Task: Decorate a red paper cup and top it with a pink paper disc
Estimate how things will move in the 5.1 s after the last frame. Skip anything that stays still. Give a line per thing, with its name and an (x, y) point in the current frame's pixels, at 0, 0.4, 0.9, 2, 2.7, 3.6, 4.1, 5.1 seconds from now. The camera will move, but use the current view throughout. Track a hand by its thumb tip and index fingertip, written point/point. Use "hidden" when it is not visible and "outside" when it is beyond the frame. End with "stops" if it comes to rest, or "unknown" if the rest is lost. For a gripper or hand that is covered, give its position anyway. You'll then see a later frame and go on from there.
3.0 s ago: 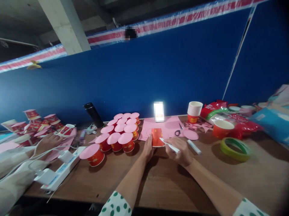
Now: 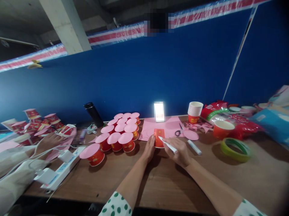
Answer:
white marker pen: (169, 145) (169, 145) (173, 138) (170, 138) stops
left hand: (155, 135)/(159, 138) (155, 135)/(159, 139) (152, 135)/(158, 136) (158, 138)/(155, 132) (166, 146)/(154, 132) (164, 145)/(153, 132) (161, 140)/(154, 133) (164, 145)/(167, 145)
right hand: (166, 145)/(162, 141) (166, 145)/(162, 141) (170, 139)/(166, 133) (167, 140)/(165, 134) (171, 141)/(168, 134) (170, 138)/(168, 133) (170, 138)/(167, 134) (173, 140)/(169, 131)

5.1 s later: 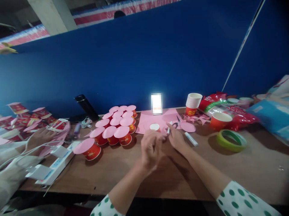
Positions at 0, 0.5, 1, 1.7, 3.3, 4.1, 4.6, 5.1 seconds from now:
red paper cup: (154, 129) (154, 129) (154, 129) (154, 130) (155, 131) (164, 140) stops
small pink paper piece: hidden hidden hidden hidden hidden (170, 113) (153, 122) (161, 98)
right hand: (171, 132)/(167, 123) (170, 132)/(167, 123) (170, 132)/(167, 124) (173, 127)/(169, 122) (166, 135)/(160, 130) (160, 122)/(159, 118) (155, 124)/(156, 120) (161, 101)/(164, 98)

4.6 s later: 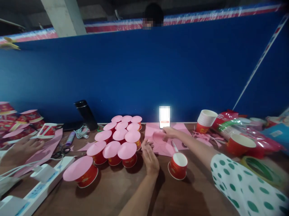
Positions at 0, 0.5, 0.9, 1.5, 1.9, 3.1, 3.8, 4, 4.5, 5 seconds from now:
red paper cup: (179, 166) (179, 166) (179, 166) (179, 166) (179, 166) (179, 164) (177, 162) (177, 161) stops
white and blue glue tube: (218, 163) (218, 163) (218, 163) (215, 158) (213, 154) (190, 156) (200, 153) (202, 157) (212, 164) (207, 163)
small pink paper piece: (161, 137) (173, 112) (173, 124) (176, 130) (180, 131) stops
left hand: (147, 145)/(148, 139) (150, 143)/(150, 139) (152, 143)/(151, 138) (153, 143)/(152, 139) (156, 145)/(155, 139) (187, 179)/(172, 144) (183, 174)/(171, 144) (183, 172)/(170, 143) (182, 170)/(171, 145) (180, 167)/(176, 151)
right hand: (164, 141)/(164, 136) (175, 116)/(176, 113) (176, 128)/(178, 123) (179, 137)/(179, 130) (213, 157)/(213, 153) (185, 150)/(190, 148) (196, 151)/(189, 145) (194, 153)/(192, 148) (193, 154)/(192, 151) (191, 155)/(190, 151)

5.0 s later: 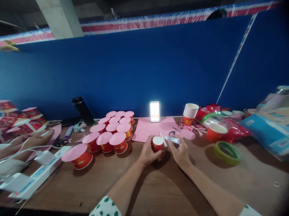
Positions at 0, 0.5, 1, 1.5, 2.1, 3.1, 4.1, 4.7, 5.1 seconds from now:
white and blue glue tube: (173, 140) (172, 140) (171, 140) (170, 140) (171, 140) (169, 142) (173, 142) (180, 135) (173, 145)
right hand: (170, 140)/(170, 138) (169, 140)/(170, 138) (169, 139)/(170, 138) (169, 140)/(170, 138) (172, 139)/(172, 139) (170, 141)/(170, 141) (172, 141)/(173, 141) (177, 136)/(179, 134) (180, 134)/(182, 134)

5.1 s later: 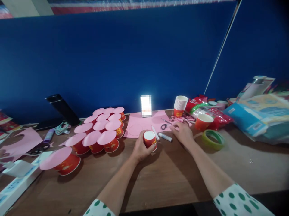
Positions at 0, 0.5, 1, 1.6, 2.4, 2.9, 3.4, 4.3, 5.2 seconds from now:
red paper cup: (150, 140) (150, 141) (151, 148) stops
pink paper disc: (176, 124) (174, 126) (162, 122) (143, 129) (150, 142) (150, 134) (149, 134) (151, 137) (150, 137)
left hand: (154, 144)/(149, 131) (152, 142)/(144, 127) (145, 125)/(146, 123) (137, 129)/(135, 132) (151, 133)/(150, 134) (146, 127)/(142, 125) (146, 127)/(141, 127) (148, 131)/(142, 130) (143, 132)/(140, 132)
right hand: (171, 127)/(173, 127) (175, 127)/(175, 122) (164, 126)/(164, 117) (160, 131)/(158, 128) (154, 129)/(151, 126) (153, 125)/(152, 121) (152, 127)/(153, 123) (153, 129)/(155, 125) (156, 127)/(156, 126)

